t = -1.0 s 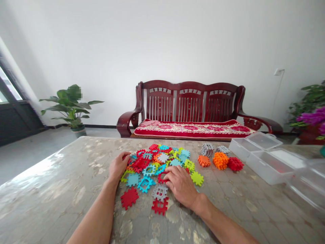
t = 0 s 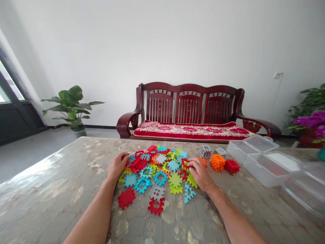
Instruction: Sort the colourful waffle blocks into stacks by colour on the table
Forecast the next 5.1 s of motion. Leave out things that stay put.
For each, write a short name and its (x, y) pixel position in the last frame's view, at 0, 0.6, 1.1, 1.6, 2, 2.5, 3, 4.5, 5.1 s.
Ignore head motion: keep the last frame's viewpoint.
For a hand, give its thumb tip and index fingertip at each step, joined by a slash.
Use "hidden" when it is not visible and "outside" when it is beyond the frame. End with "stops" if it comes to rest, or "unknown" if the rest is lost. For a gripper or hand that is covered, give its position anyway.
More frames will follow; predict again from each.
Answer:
red arch-window waffle block: (185, 165) (187, 164) (187, 166) (187, 170) (188, 168) (207, 154) (234, 163) stops
right hand: (191, 168)/(188, 168) (193, 167)/(190, 168) (190, 167)/(188, 169) (187, 172)/(187, 168) (189, 172)/(187, 163) (204, 156)/(207, 149) (232, 163)/(236, 156) (188, 171)/(184, 166) (173, 169)/(174, 161)

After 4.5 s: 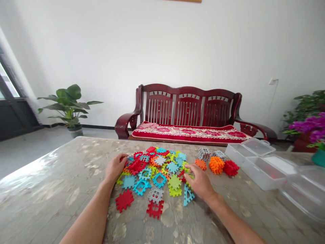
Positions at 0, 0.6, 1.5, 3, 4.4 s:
light blue solid waffle block: (173, 167) (173, 166) (189, 176) stops
light blue solid waffle block: (182, 157) (182, 157) (182, 157) (192, 165) (222, 178)
right hand: (187, 174)/(184, 167) (172, 171)/(173, 163) (187, 164)/(184, 160) (195, 165)/(193, 164) (223, 184)/(222, 176)

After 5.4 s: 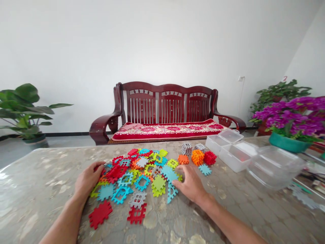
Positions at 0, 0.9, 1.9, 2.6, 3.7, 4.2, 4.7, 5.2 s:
light blue solid waffle block: (173, 177) (173, 175) (205, 170) (205, 171) hidden hidden hidden hidden
light blue solid waffle block: (167, 171) (168, 170) (204, 168) (205, 169) hidden hidden hidden hidden
light blue solid waffle block: hidden hidden (167, 170) (168, 169) (198, 165) (204, 169) stops
right hand: (175, 181)/(176, 170) (174, 181)/(173, 167) (205, 172)/(205, 164) (169, 174)/(167, 162) (195, 167)/(197, 154) (202, 170)/(206, 159) stops

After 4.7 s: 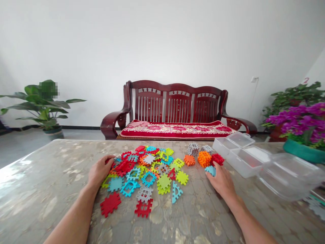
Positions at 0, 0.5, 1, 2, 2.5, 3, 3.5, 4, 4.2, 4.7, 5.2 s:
orange window waffle block: hidden hidden (144, 160) (144, 160) (147, 157) (170, 157) (175, 165) (188, 156) (189, 157) hidden hidden
grey solid waffle block: (149, 159) (149, 159) (149, 159) (150, 159) (156, 161) (163, 162) stops
left hand: (113, 159)/(114, 158) (113, 158)/(114, 158) (113, 158)/(115, 158) (118, 157)/(120, 156) (125, 160)/(127, 155) (135, 159)/(139, 157) (120, 157)/(123, 156) (121, 160)/(123, 159) stops
right hand: (209, 171)/(213, 162) (209, 171)/(212, 162) (201, 173)/(199, 169) (152, 164)/(148, 162) (149, 159)/(147, 161) (171, 154)/(169, 157) (178, 169)/(175, 159) (186, 159)/(191, 149) (188, 160)/(194, 151) (181, 164)/(179, 156) (179, 166)/(177, 156)

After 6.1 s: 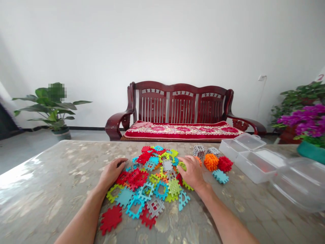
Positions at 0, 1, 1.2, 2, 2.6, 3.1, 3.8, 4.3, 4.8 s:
grey solid waffle block: (168, 165) (174, 171) (173, 174) (210, 144) (213, 150) stops
grey cut-out waffle block: hidden hidden hidden (172, 175) (172, 175) (172, 175) (171, 170) (172, 169) (173, 161)
right hand: (179, 166)/(178, 159) (183, 176)/(171, 164) (181, 179)/(170, 166) (210, 148)/(210, 138) (217, 151)/(215, 140) (177, 170)/(173, 164) (174, 174)/(166, 167) (175, 163)/(171, 156) (172, 165)/(173, 152)

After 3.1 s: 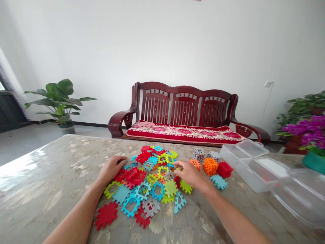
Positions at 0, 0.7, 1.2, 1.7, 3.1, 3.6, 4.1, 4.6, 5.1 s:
grey cut-out waffle block: (170, 176) (169, 172) (170, 171) (172, 163) (180, 155) (214, 152) (211, 154) stops
grey solid waffle block: hidden hidden hidden hidden (170, 171) (170, 171) (170, 171) (170, 172) (173, 164)
right hand: (175, 172)/(171, 166) (172, 176)/(164, 168) (173, 165)/(170, 157) (170, 167)/(173, 153) (179, 158)/(181, 147) (214, 155)/(219, 148) (210, 152)/(210, 146) (171, 177)/(167, 167) (177, 162)/(172, 160)

